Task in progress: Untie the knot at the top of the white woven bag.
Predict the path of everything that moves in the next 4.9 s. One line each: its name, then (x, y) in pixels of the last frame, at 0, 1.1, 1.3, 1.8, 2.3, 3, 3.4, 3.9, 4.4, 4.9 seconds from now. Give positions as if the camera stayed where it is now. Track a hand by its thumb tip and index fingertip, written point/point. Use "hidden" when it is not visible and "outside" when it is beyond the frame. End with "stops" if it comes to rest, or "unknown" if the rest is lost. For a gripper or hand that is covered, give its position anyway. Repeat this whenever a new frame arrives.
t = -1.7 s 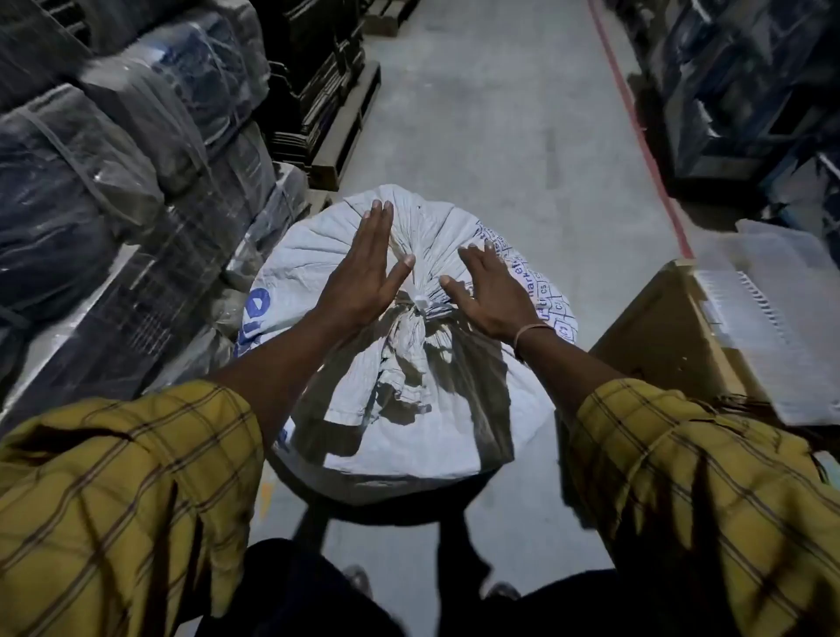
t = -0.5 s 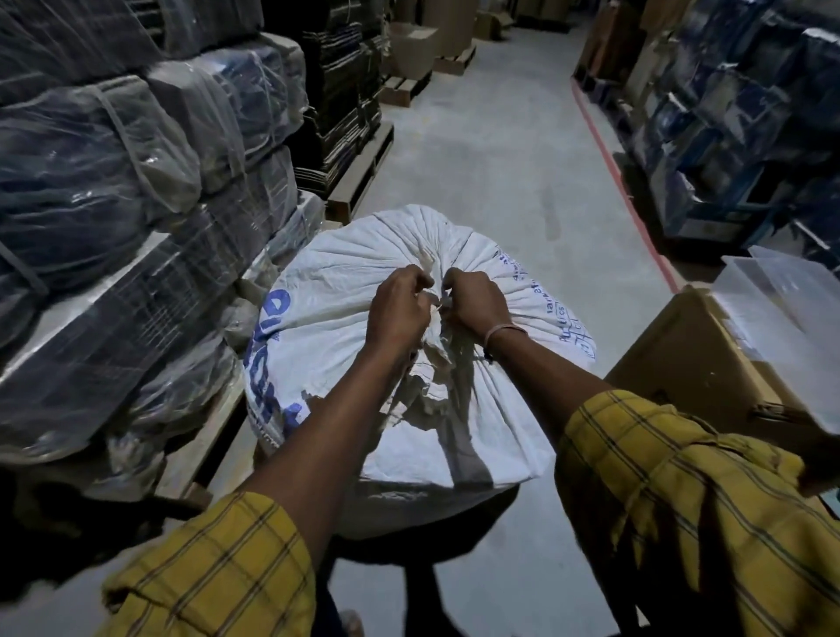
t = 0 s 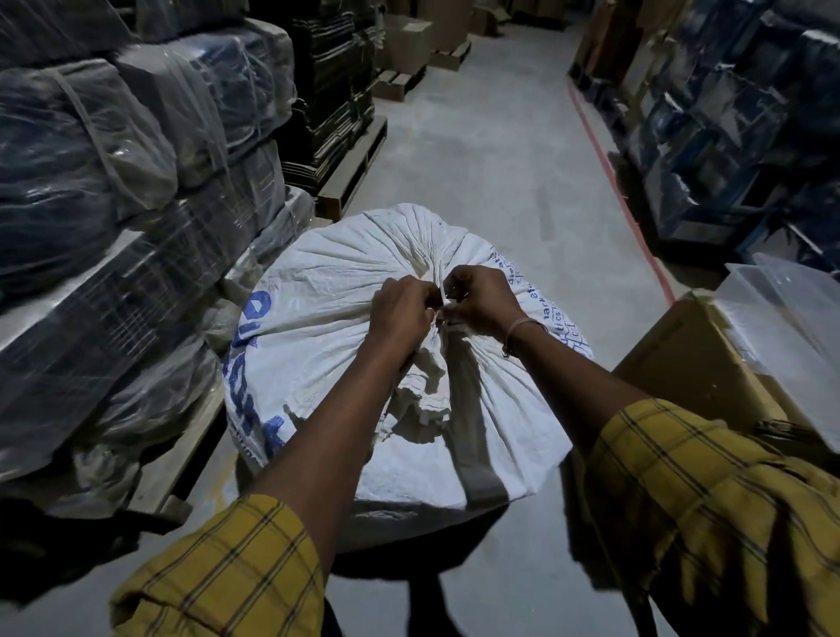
white woven bag: (409, 373) (417, 373) (421, 375) (421, 375) (422, 375) (427, 382) (446, 385) (437, 384) (423, 377) (427, 386)
thin white rope tie: (438, 307) (468, 317) (473, 315) (475, 310) (480, 311) (479, 301) (514, 289) (462, 285) (431, 274) (496, 298)
left hand: (431, 308)/(441, 301) (458, 304)/(459, 301) (464, 306)/(466, 299) (468, 298)/(466, 297) (463, 284)/(465, 293) (464, 286)/(460, 281) (519, 274)/(518, 245) (455, 267)/(443, 258) (413, 264)/(397, 265) (482, 289)/(480, 238)
right hand: (447, 319)/(452, 302) (479, 325)/(481, 324) (480, 321)/(483, 323) (479, 314)/(483, 310) (486, 320)/(483, 309) (491, 302)/(492, 301) (512, 293)/(514, 286) (473, 310)/(476, 299) (451, 288)/(456, 289) (492, 281)/(497, 282)

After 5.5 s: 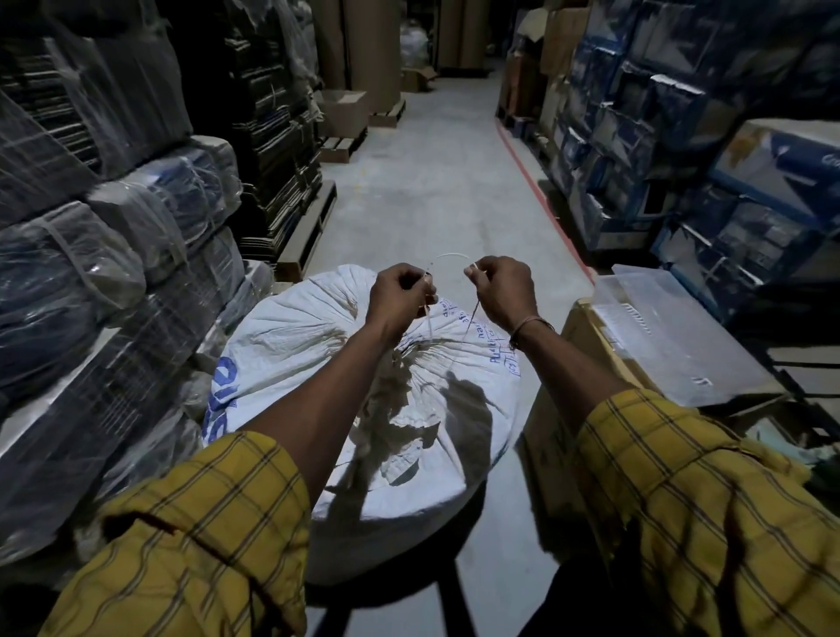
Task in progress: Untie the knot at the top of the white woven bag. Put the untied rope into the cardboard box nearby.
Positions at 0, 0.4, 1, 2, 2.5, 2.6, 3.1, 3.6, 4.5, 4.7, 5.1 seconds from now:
thin white rope tie: (450, 257) (498, 268) (558, 280) (621, 267) hidden hidden hidden hidden hidden hidden hidden
clear plastic lidded box: (672, 335) (672, 335) (672, 335) (656, 341) (682, 342) (681, 345) (667, 341) (649, 334) stops
left hand: (428, 283)/(429, 287) (494, 298)/(481, 296) (550, 306)/(537, 302) (638, 301)/(624, 306) unknown
right hand: (470, 267)/(472, 279) (516, 270)/(518, 281) (580, 285)/(577, 296) (673, 318)/(700, 307) (712, 308)/(729, 292) (712, 313)/(727, 295) (697, 326)/(715, 304) (659, 349)/(683, 309) (670, 370)/(698, 316) (665, 363)/(698, 319) (665, 388)/(691, 323)

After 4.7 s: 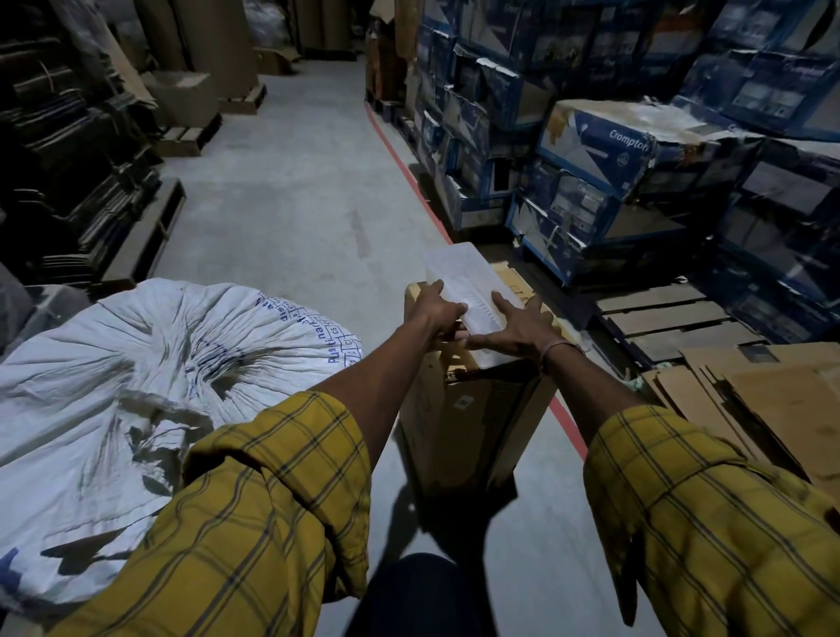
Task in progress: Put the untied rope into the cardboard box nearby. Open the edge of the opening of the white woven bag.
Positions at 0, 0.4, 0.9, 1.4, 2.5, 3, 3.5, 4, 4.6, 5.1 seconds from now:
white woven bag: (160, 431) (160, 431) (160, 431) (160, 431) (114, 458) (151, 446) (160, 442) (171, 442) (172, 431) (177, 428)
left hand: (463, 307)/(440, 280) (461, 315)/(441, 285) (438, 305)/(420, 288) (256, 346)/(244, 307) (90, 357)/(75, 349) (121, 361)/(133, 298) (146, 347)/(124, 318) (124, 356)/(133, 302) (162, 328)/(133, 299) (148, 321)/(142, 271)
right hand: (464, 340)/(495, 292) (469, 364)/(490, 297) (443, 346)/(480, 279) (269, 381)/(307, 301) (163, 325)/(194, 312) (211, 322)/(209, 320) (170, 377)/(204, 308) (217, 349)/(212, 318) (243, 300)/(237, 312) (250, 298)/(250, 287)

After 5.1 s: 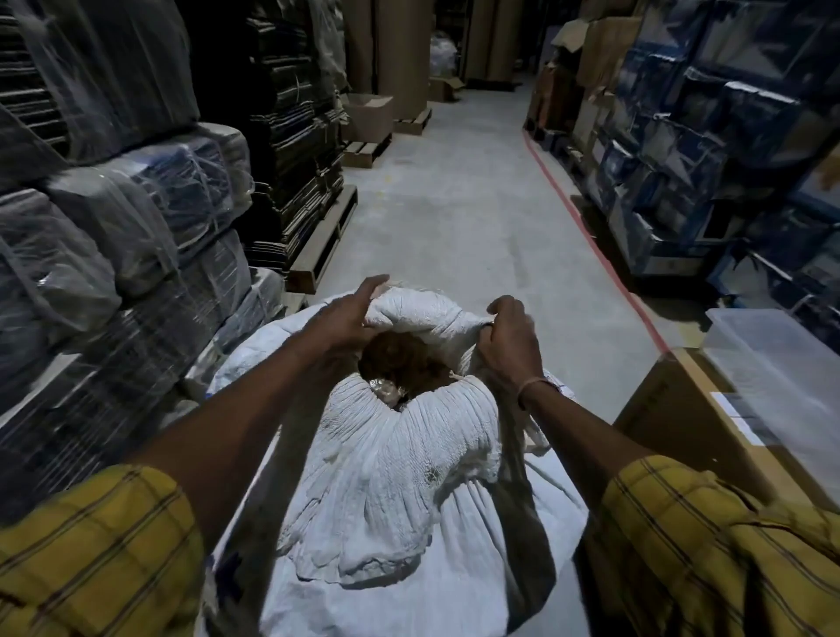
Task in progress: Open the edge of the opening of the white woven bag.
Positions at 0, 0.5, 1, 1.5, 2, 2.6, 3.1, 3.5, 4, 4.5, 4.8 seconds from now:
white woven bag: (400, 466) (394, 475) (392, 470) (396, 477) (394, 466) (390, 471) (383, 493) (380, 525) (375, 529) (382, 510) (385, 515)
left hand: (382, 332)/(386, 279) (355, 332)/(379, 303) (321, 329)/(361, 267) (343, 322)/(365, 268) (381, 346)/(394, 312) (337, 370)/(372, 314) (365, 452)/(409, 387) (364, 446)/(372, 432) (344, 427)/(347, 404) (349, 423)/(336, 331) (336, 398)/(296, 306)
right hand: (492, 330)/(491, 316) (463, 351)/(480, 335) (490, 366)/(489, 319) (494, 370)/(486, 332) (467, 385)/(457, 336) (488, 380)/(472, 333) (463, 468)/(444, 416) (463, 463)/(459, 464) (478, 435)/(483, 416) (480, 403)/(480, 366) (512, 400)/(497, 353)

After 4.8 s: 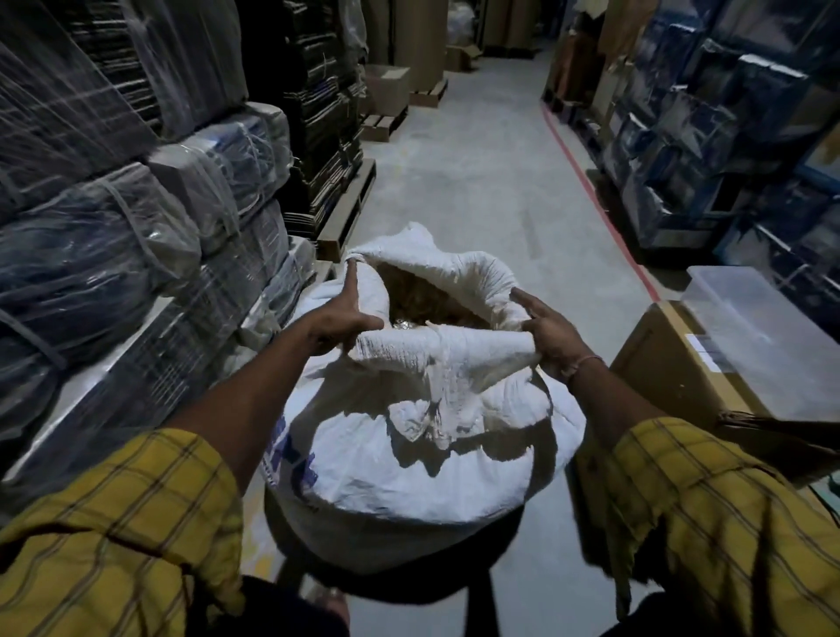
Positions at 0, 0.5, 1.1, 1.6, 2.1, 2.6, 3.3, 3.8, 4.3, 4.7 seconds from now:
white woven bag: (423, 407) (424, 408) (421, 412) (423, 412) (424, 412) (420, 412) (421, 404) (438, 397) (437, 401) (433, 402)
left hand: (382, 328)/(349, 258) (343, 322)/(329, 280) (325, 346)/(326, 331) (348, 284)/(363, 287) (322, 323)/(335, 316) (345, 322)/(337, 289) (387, 290)/(396, 278) (383, 255)/(393, 265) (414, 249)/(396, 272) (410, 262)/(402, 259)
right hand: (520, 334)/(508, 298) (531, 330)/(530, 310) (543, 365)/(539, 360) (552, 298)/(540, 300) (561, 315)/(541, 316) (549, 319)/(536, 321) (492, 313)/(487, 307) (513, 270)/(507, 276) (516, 288)/(496, 290) (479, 269)/(478, 280)

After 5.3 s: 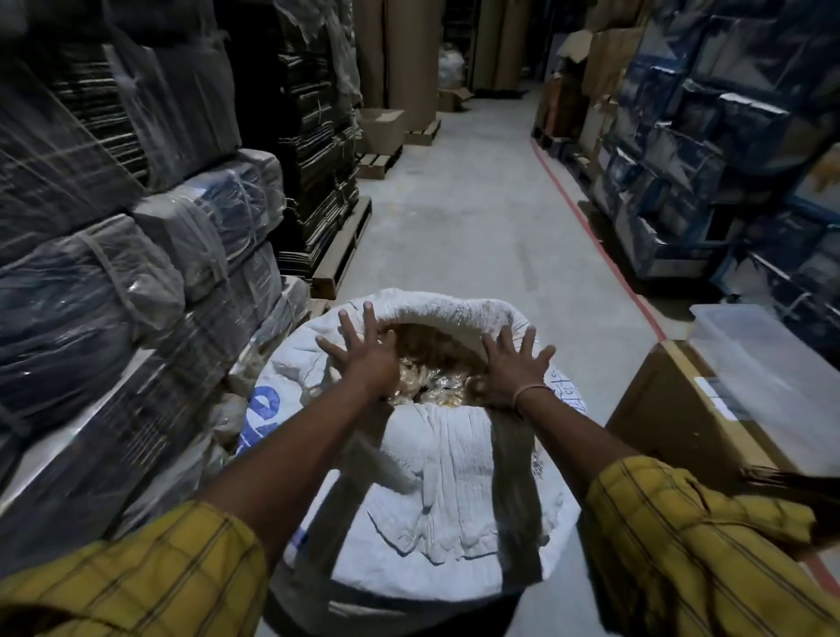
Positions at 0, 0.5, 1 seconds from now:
white woven bag: (420, 462) (420, 462) (419, 497)
left hand: (380, 377)/(395, 332) (381, 387)/(378, 317) (403, 391)/(384, 316)
right hand: (477, 384)/(488, 334) (490, 380)/(487, 334) (478, 404)/(511, 330)

